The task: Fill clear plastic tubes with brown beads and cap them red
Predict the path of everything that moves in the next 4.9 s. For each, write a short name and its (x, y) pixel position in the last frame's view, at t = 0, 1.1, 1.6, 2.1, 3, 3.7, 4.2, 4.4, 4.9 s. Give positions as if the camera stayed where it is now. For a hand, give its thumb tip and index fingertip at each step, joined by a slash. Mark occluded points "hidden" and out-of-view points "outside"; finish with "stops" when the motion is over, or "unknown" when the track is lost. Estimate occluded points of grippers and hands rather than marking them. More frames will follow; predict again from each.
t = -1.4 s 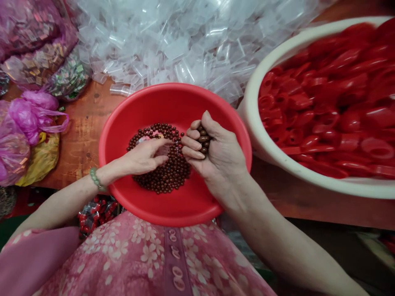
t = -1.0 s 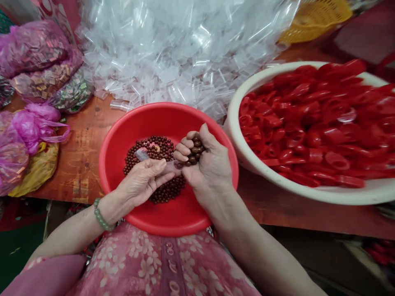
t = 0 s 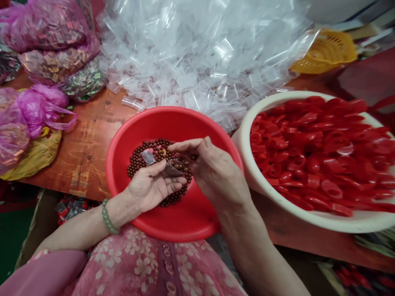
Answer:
clear plastic tube: (172, 171) (156, 158) (158, 166) (154, 167) (148, 176) (157, 189) (148, 183) (145, 181) (141, 179)
red plastic cap: hidden hidden hidden (257, 165) (172, 195) (169, 182) (165, 177) (170, 178) (172, 176)
left hand: (165, 162)/(177, 162) (166, 166)/(169, 160) (166, 170)/(168, 167) (166, 180)/(168, 172) (170, 186)/(160, 174) (166, 187)/(172, 167) (165, 190)/(168, 167) (163, 190)/(167, 170) (158, 191)/(164, 173)

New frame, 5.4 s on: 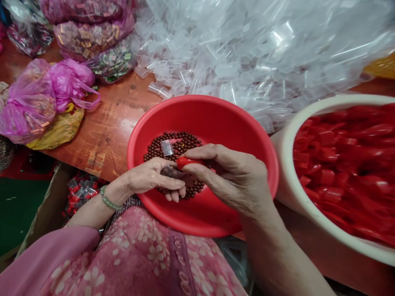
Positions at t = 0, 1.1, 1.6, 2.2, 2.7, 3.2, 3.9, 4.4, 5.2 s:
clear plastic tube: (173, 173) (164, 167) (165, 163) (161, 157) (161, 158) (165, 162) (125, 179) hidden hidden
clear plastic tube: (167, 148) (167, 148) (167, 148) (167, 148) (167, 148) (167, 148) (167, 148) (167, 148) (182, 135)
red plastic cap: (187, 163) (174, 153) (171, 153) (165, 149) (165, 150) (168, 148) (133, 169) hidden hidden
left hand: (196, 188)/(188, 188) (179, 181)/(185, 182) (183, 175)/(175, 179) (176, 165)/(173, 172) (180, 165)/(172, 172) (169, 138)/(177, 155) (131, 162)/(144, 171) (100, 181)/(104, 181) (147, 148)/(146, 138)
right hand: (185, 166)/(183, 161) (170, 163)/(176, 153) (174, 153)/(179, 151) (155, 178)/(163, 142) (157, 172)/(159, 143) (158, 168)/(163, 141) (160, 177)/(157, 143) (174, 152)/(185, 149) (195, 140)/(191, 132)

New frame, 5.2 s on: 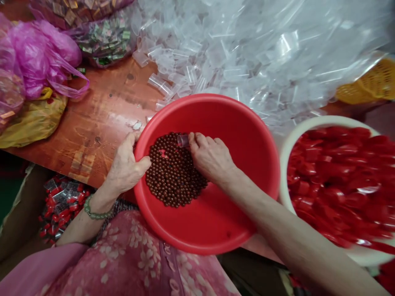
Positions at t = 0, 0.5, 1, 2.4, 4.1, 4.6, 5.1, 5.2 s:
clear plastic tube: (183, 141) (188, 157) hidden (216, 187) hidden hidden hidden hidden
red plastic cap: hidden hidden hidden hidden hidden hidden (349, 186) (274, 186)
red plastic basin: (207, 173) (223, 171) (228, 156) (201, 173) stops
left hand: (148, 158)/(148, 145) (158, 172)/(164, 151) (167, 166)/(173, 146) (187, 185)/(192, 149) (208, 178)/(202, 166) (209, 191)/(212, 151) (229, 193)/(218, 165) (238, 193)/(217, 166)
right hand: (194, 147)/(189, 136) (192, 157)/(188, 148) (218, 181)/(215, 189) (178, 176)/(167, 171) unknown

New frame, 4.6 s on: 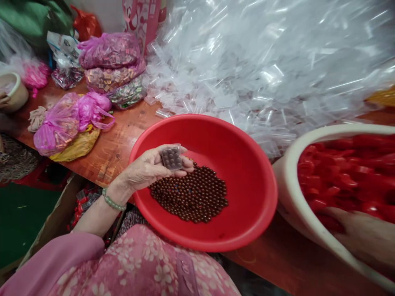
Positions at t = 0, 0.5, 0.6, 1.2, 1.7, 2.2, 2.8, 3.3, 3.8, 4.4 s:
clear plastic tube: (171, 158) (178, 165) (181, 165) (164, 160) (164, 161) (170, 170) (169, 171) (167, 168) (169, 171) (175, 177)
red plastic cap: hidden (327, 184) (242, 179) (200, 172) (179, 168) (177, 155) (173, 162) (171, 161) (173, 157) (176, 165)
left hand: (180, 175)/(186, 153) (196, 179)/(196, 164) (202, 178)/(196, 165) (186, 166)/(178, 162) (179, 169)/(178, 163) (188, 181)/(186, 176) (184, 178)/(178, 186) (182, 172)/(179, 182) (174, 146)/(180, 174) (174, 154)/(178, 169)
right hand: (314, 205)/(325, 208) (328, 196)/(317, 183) (240, 187)/(234, 173) (200, 178)/(209, 165) (192, 177)/(174, 159) (183, 158)/(175, 151) (179, 166)/(169, 162) (164, 182)/(167, 153) (165, 177)/(168, 147) (167, 179)/(170, 155)

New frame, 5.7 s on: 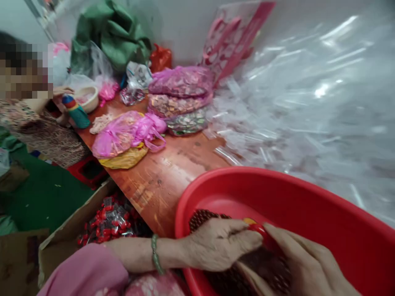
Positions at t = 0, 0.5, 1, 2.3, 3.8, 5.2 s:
clear plastic tube: hidden hidden hidden hidden (264, 238) (253, 249)
handful of brown beads: hidden hidden hidden hidden (280, 264) (301, 243)

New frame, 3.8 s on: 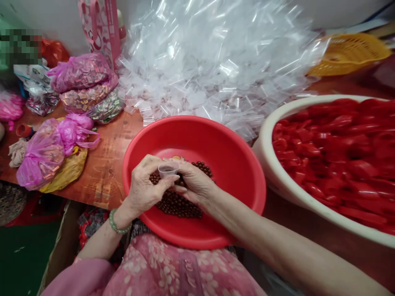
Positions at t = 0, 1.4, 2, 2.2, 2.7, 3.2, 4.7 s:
clear plastic tube: (168, 171) (175, 181) (178, 183) (177, 185) (168, 174) (159, 176) (193, 190)
handful of brown beads: (180, 180) (179, 161) hidden hidden hidden hidden hidden
left hand: (175, 173)/(171, 167) (178, 187)/(180, 181) (183, 193)/(188, 189) (183, 194)/(187, 190) (175, 184)/(177, 179) (169, 189)/(176, 181) (209, 198)/(202, 191)
right hand: (161, 163)/(165, 169) (175, 143)/(175, 150) (189, 179)/(183, 176) (186, 184)/(180, 176) (186, 188)/(181, 179) (334, 164)/(322, 162) (362, 154)/(361, 151)

